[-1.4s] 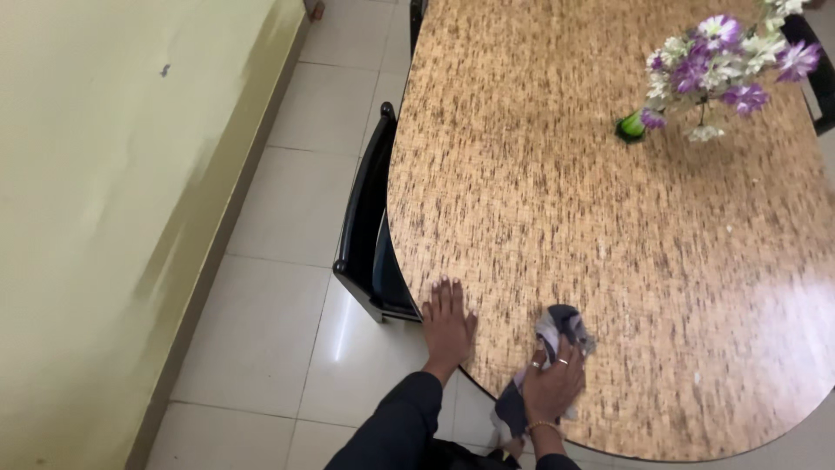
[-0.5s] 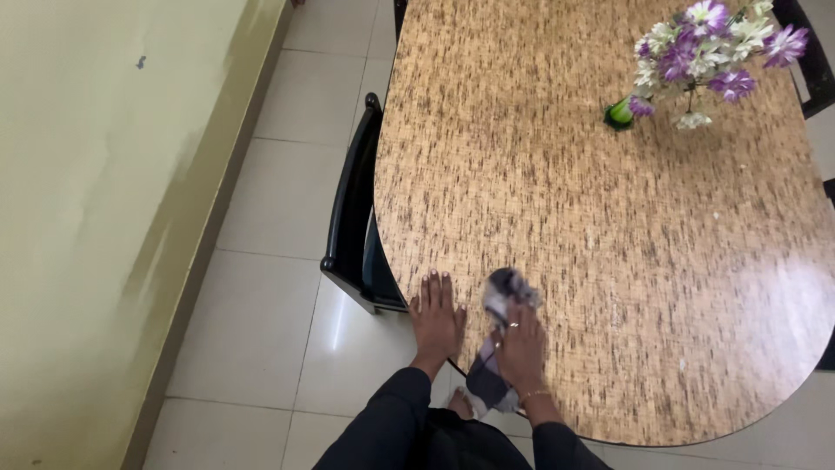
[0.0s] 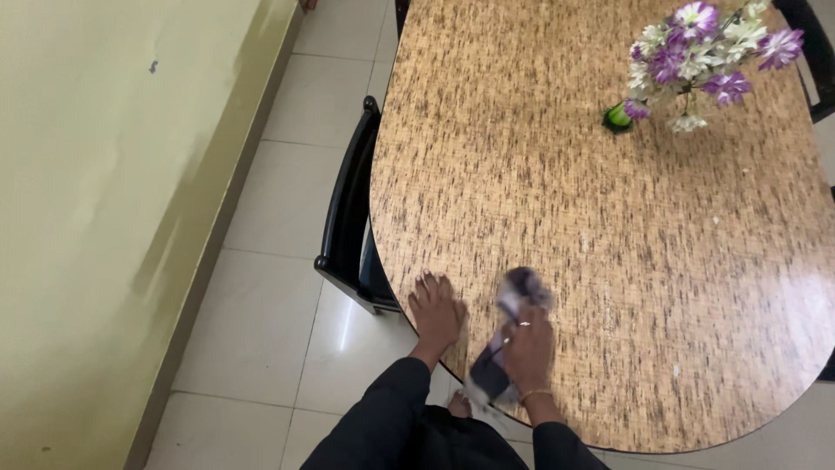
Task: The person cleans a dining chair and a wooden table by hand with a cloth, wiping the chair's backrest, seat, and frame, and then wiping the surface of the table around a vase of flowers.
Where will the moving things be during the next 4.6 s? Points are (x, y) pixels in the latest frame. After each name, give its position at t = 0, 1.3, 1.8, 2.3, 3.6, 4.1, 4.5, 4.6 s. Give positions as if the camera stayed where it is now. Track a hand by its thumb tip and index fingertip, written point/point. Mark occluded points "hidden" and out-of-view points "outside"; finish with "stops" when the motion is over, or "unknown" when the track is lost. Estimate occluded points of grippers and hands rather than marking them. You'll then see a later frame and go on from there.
grey and black checked cloth: (510, 328) (539, 329) (541, 336) (535, 339) (490, 342) (496, 336) (514, 328) (506, 330)
left hand: (464, 305)/(442, 273) (490, 344)/(455, 271) (484, 347)/(454, 272) stops
right hand: (502, 333)/(514, 305) (533, 326)/(546, 307) (539, 325)/(555, 311) (533, 327)/(546, 317) (483, 339)/(500, 323) (488, 331)/(514, 313) (510, 316)/(534, 314) (503, 322)/(523, 322)

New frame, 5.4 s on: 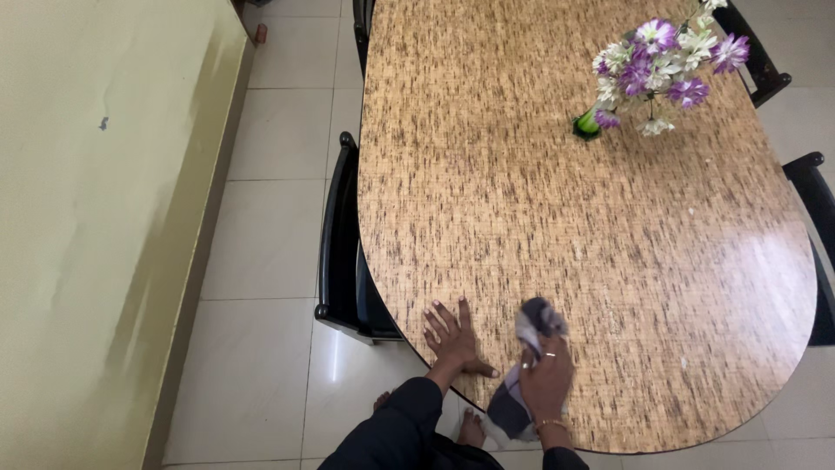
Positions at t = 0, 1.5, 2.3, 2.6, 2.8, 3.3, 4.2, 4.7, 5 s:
grey and black checked cloth: (528, 355) (499, 370) (536, 350) (503, 352) (535, 337) (521, 341) (556, 351) (535, 365) (550, 356)
left hand: (497, 376)/(457, 299) (482, 359)/(461, 305) (464, 322)/(454, 316) (465, 319)/(454, 314) (468, 319)/(459, 309) (475, 307)/(472, 293) (476, 307)/(477, 283) stops
right hand: (521, 351)/(538, 337) (503, 388)/(525, 346) (528, 353)/(545, 344) (499, 359)/(511, 349) (534, 340)/(550, 334) (524, 335)/(537, 333) (556, 359)/(564, 334) (535, 361)/(546, 345) (557, 354)/(572, 344)

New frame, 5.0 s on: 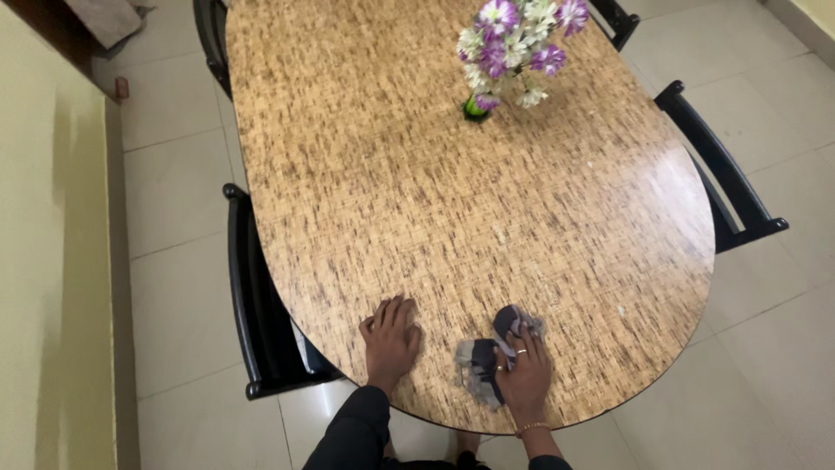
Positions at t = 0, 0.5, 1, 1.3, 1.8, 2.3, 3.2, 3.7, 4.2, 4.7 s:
grey and black checked cloth: (497, 352) (514, 360) (493, 373) (494, 363) (488, 368) (495, 361) (486, 382) (508, 360) (513, 358) (477, 396)
right hand: (503, 348)/(514, 334) (511, 354)/(531, 334) (489, 371)/(509, 338) (500, 356)/(521, 332) (496, 362)/(506, 337) (502, 355)/(514, 333) (486, 380)/(492, 353) (516, 358)/(528, 335) (519, 353)/(535, 333) (463, 427)/(485, 364)

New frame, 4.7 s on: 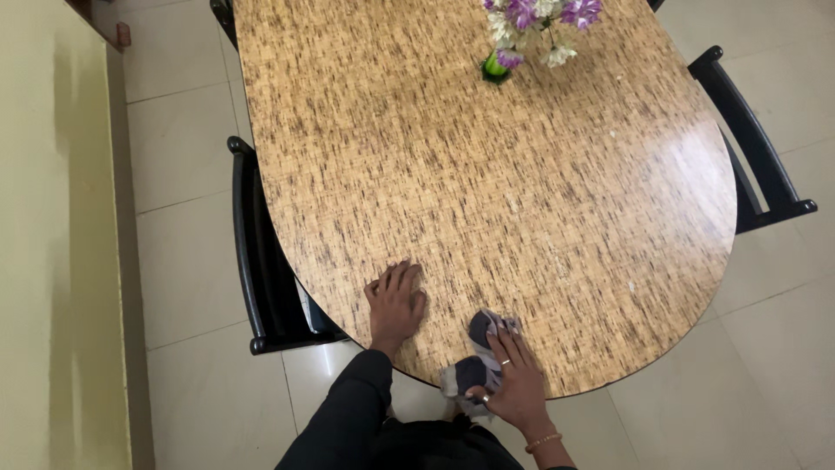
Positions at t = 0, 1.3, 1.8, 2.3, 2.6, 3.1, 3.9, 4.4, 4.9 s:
grey and black checked cloth: (479, 362) (516, 320) (494, 353) (504, 338) (483, 357) (490, 332) (482, 342) (460, 341) (466, 329)
right hand: (463, 391)/(488, 331) (519, 312)/(538, 289) (503, 349)/(498, 324) (515, 333)/(525, 309) (486, 356)/(484, 333) (481, 340)/(491, 312) (471, 347)/(478, 320) (454, 356)/(464, 319) (465, 335)/(477, 309)

